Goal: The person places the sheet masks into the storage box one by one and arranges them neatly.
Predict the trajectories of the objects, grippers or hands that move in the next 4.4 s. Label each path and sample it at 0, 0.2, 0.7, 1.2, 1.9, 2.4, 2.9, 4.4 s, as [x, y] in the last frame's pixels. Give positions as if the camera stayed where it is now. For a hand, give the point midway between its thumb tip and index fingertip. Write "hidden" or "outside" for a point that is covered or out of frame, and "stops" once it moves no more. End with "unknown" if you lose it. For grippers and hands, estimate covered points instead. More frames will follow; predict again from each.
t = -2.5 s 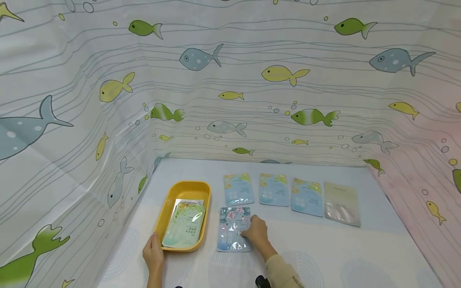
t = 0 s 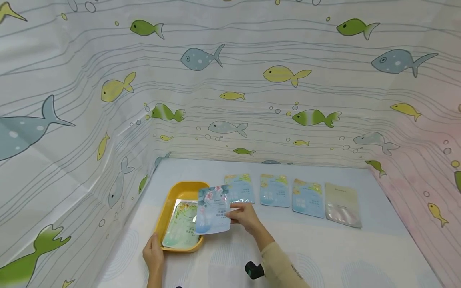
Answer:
blue floral sheet mask packet: [213, 210] [207, 210] [196, 212] [192, 213] [184, 222] stops
right hand: [222, 212] [216, 212] [203, 214] [199, 215] [193, 221] [191, 227] [190, 227] [252, 197]

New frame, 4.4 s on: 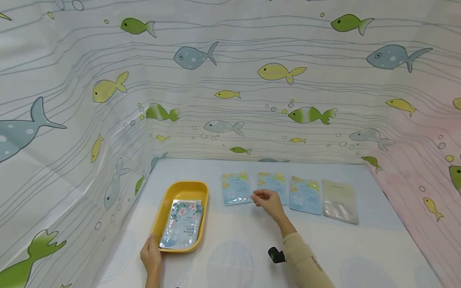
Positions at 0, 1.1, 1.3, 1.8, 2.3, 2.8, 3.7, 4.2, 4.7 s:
right hand: [249, 197] [294, 194] [301, 194] [321, 196] [333, 200] [343, 204] [348, 215] [350, 220] [352, 223]

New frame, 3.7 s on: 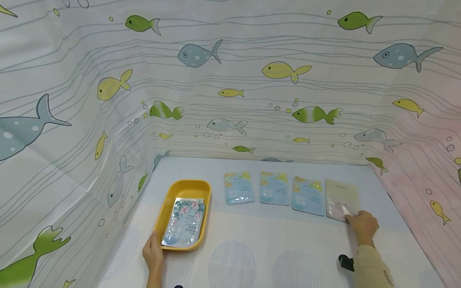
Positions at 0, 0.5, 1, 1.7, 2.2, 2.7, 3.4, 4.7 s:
beige foil sheet mask packet: [343, 201] [343, 201] [343, 202] [341, 204] [337, 195] [330, 191] [313, 188] [268, 188]
right hand: [352, 217] [354, 221] [356, 225] [347, 220] [347, 215] [340, 211] [323, 206] [279, 206]

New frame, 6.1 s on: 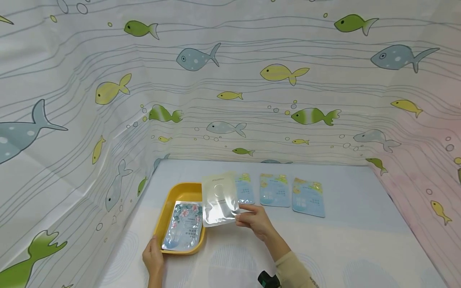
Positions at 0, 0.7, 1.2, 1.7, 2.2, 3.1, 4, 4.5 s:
beige foil sheet mask packet: [220, 199] [205, 207] [195, 212] [190, 218] [187, 219] [184, 224] stops
right hand: [233, 213] [216, 219] [206, 222] [199, 227] [195, 228] [190, 237] [204, 228] [223, 216]

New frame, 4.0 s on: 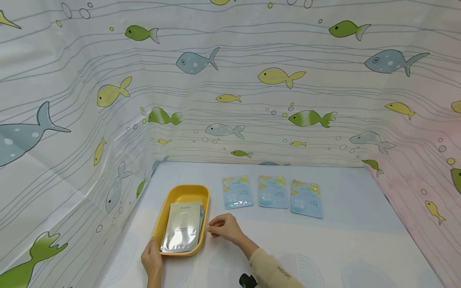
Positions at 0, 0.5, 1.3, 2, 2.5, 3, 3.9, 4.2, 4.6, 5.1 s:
right hand: [203, 229] [222, 217] [252, 208] [280, 203] [302, 204] [318, 210] [319, 214] [321, 214] [318, 218] [318, 220]

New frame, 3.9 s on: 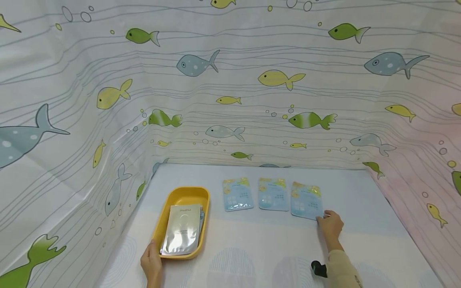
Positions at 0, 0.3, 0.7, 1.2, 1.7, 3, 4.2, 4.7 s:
light blue and yellow sheet mask packet: [307, 201] [307, 201] [307, 203] [307, 206] [307, 201] [277, 193] [231, 201] [214, 208]
right hand: [320, 217] [321, 217] [318, 220] [318, 223] [316, 216] [290, 207] [243, 211] [226, 216]

